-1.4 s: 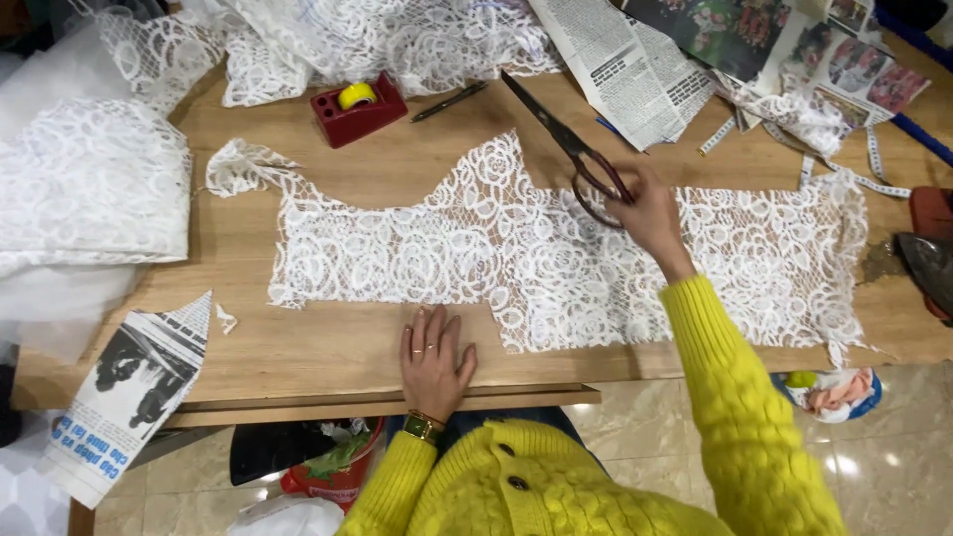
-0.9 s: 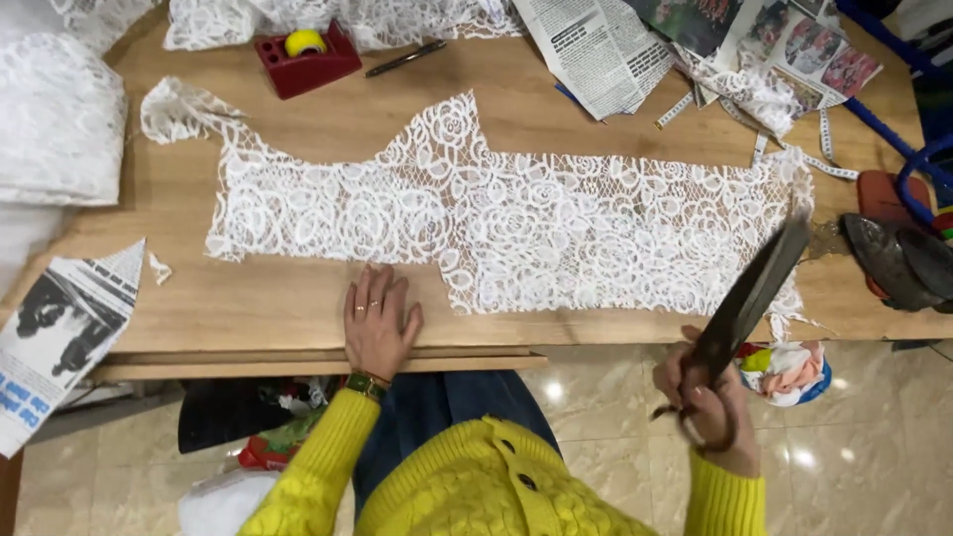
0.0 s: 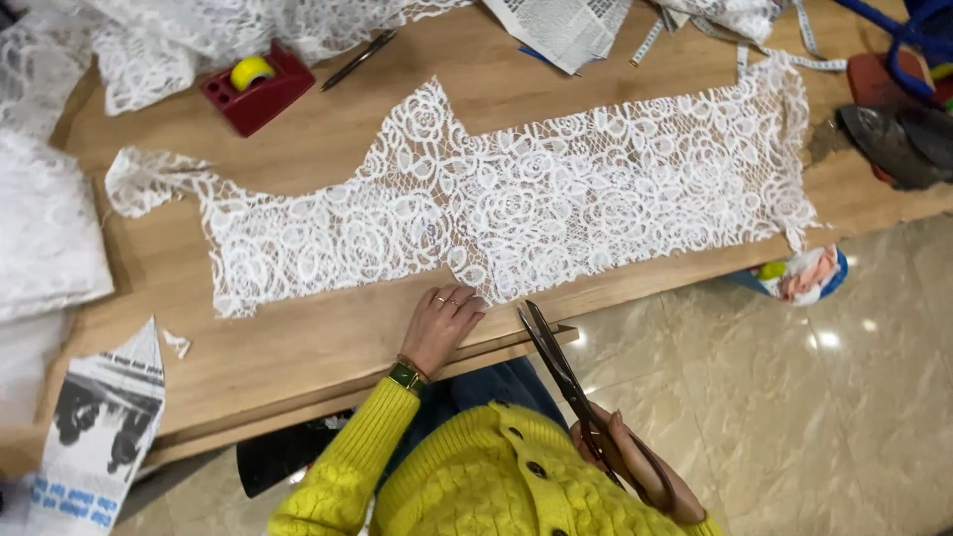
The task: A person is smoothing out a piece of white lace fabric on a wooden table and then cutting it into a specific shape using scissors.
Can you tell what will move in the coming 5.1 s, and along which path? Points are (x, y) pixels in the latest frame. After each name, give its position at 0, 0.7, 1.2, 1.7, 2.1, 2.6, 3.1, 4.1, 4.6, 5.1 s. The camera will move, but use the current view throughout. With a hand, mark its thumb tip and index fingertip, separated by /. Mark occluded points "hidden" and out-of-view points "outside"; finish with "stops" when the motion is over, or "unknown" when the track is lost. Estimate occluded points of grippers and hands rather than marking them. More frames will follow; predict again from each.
large tailor's scissors: (575, 395) (525, 379) (519, 373) (516, 370) (517, 367) (521, 351) (532, 347) (552, 317) (553, 301) (552, 295)
left hand: (481, 314)/(481, 303) (476, 311)/(480, 300) (474, 309)/(480, 300) (473, 307)/(480, 300) (475, 307)/(479, 300) (477, 304)/(479, 303) (490, 285)/(484, 250) (492, 286)/(478, 249) (494, 286)/(476, 245) (485, 282)/(464, 236)
right hand: (604, 442)/(550, 418) (530, 394)/(508, 365) (521, 392)/(504, 363) (520, 381)/(492, 375) (522, 376)/(494, 372) (527, 350)/(502, 369) (541, 345)/(515, 372) (555, 323)/(538, 326) (556, 303)/(541, 311) (553, 295)/(538, 309)

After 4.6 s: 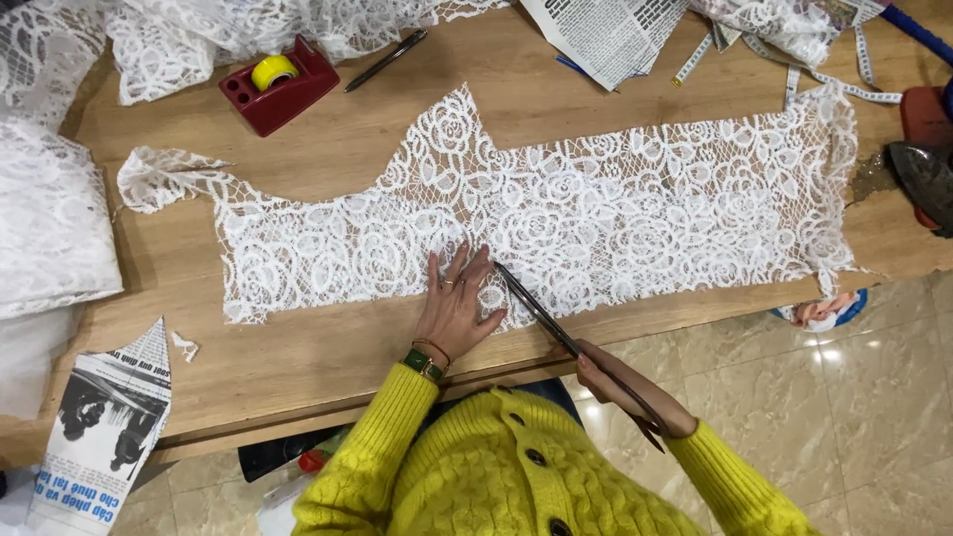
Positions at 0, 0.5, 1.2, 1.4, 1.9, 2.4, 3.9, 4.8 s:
large tailor's scissors: (569, 342) (568, 334) (561, 329) (563, 337) (527, 364) (488, 332) (479, 277) (478, 252)
long white lace fabric piece: (526, 223) (526, 223) (526, 223) (519, 226) (501, 228) (474, 208) (457, 197) (467, 195)
left hand: (506, 310)/(491, 268) (498, 305)/(480, 259) (516, 323)/(491, 292) (498, 307)/(491, 296) (457, 293)/(454, 286) stops
right hand: (573, 349)/(555, 347) (570, 338)/(551, 343) (558, 329)/(543, 345) (562, 342)/(548, 344) (537, 370)/(524, 392) (491, 344)/(464, 340) (474, 274)/(478, 289) (472, 262)/(465, 287)

